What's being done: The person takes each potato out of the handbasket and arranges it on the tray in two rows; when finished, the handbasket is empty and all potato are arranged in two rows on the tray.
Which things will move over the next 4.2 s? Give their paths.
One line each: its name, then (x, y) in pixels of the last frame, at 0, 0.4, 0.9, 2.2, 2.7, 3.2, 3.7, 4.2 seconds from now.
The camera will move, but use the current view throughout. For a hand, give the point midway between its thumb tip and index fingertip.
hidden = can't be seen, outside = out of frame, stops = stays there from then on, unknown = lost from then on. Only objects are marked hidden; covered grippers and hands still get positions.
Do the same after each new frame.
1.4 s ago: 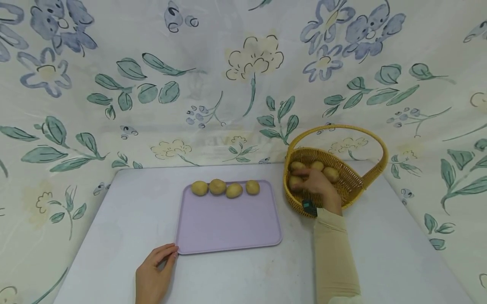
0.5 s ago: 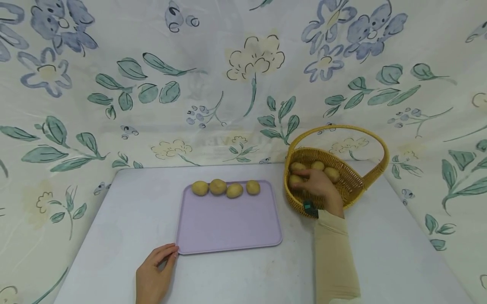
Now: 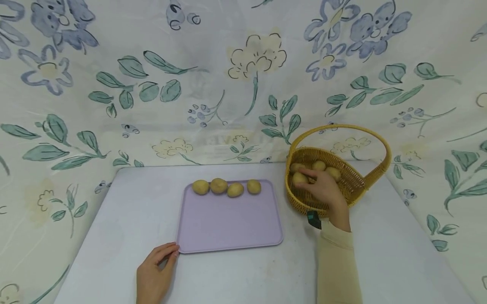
yellow potato: (300, 179) (302, 179) (299, 180) (243, 189) (223, 193) (202, 201) (198, 201) (197, 203)
right hand: (293, 176) (296, 176) (291, 176) (235, 189) (213, 194) (192, 200) (188, 200) (186, 202)

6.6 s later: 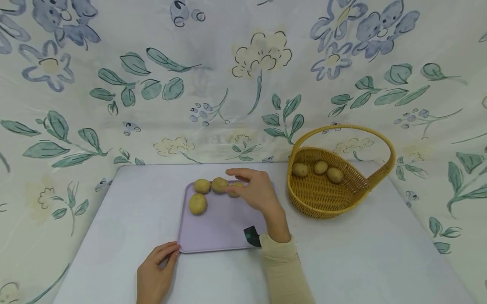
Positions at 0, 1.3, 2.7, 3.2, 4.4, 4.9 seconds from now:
right hand: (221, 181) (295, 166) (296, 168) (295, 172) (297, 168) (303, 171)

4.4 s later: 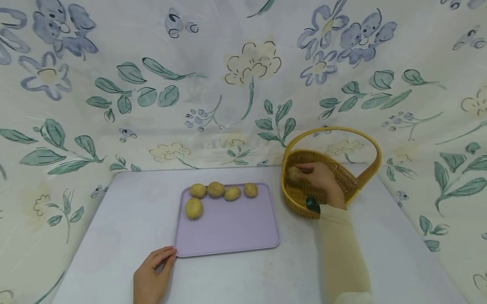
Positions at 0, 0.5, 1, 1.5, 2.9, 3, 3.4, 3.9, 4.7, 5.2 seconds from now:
yellow-brown potato: (294, 173) (298, 175) (295, 179) (287, 180) (231, 190) (226, 192) (215, 200) (212, 207) stops
right hand: (290, 171) (296, 173) (294, 177) (284, 177) (227, 188) (222, 190) (211, 198) (206, 203) (208, 201) (209, 199)

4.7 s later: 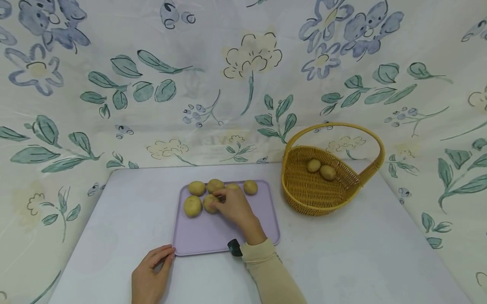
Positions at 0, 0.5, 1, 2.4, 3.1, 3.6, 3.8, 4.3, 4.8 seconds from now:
oval yellow-brown potato: (328, 172) (328, 172) (328, 172) (328, 172) (328, 172) (328, 172) (328, 172) (326, 174) (305, 177)
right hand: (207, 199) (208, 197) (214, 190) (255, 178) (306, 160) (318, 156) (320, 159) (319, 164) (317, 162)

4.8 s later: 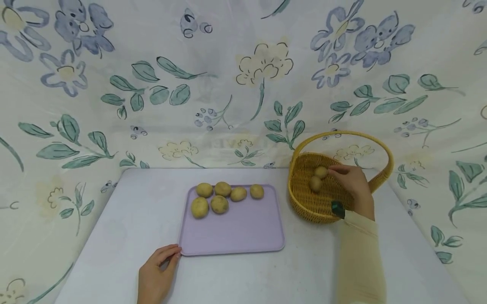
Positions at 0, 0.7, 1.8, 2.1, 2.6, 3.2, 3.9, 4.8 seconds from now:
oval yellow-brown potato: (316, 183) (316, 183) (305, 182) (305, 182) (304, 181) (303, 181) (309, 174) (307, 181)
right hand: (324, 169) (309, 176) (302, 177) (301, 177) (300, 178) (299, 178) (305, 171) (305, 180)

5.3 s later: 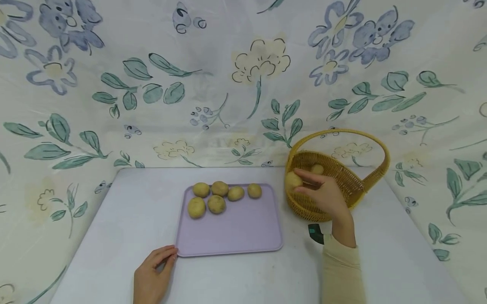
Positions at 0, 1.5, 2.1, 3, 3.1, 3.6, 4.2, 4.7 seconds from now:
oval yellow-brown potato: (294, 182) (247, 192) (240, 196) (234, 206) stops
right hand: (290, 180) (241, 192) (235, 195) (227, 206) (227, 206) (226, 208) (227, 204) (239, 196)

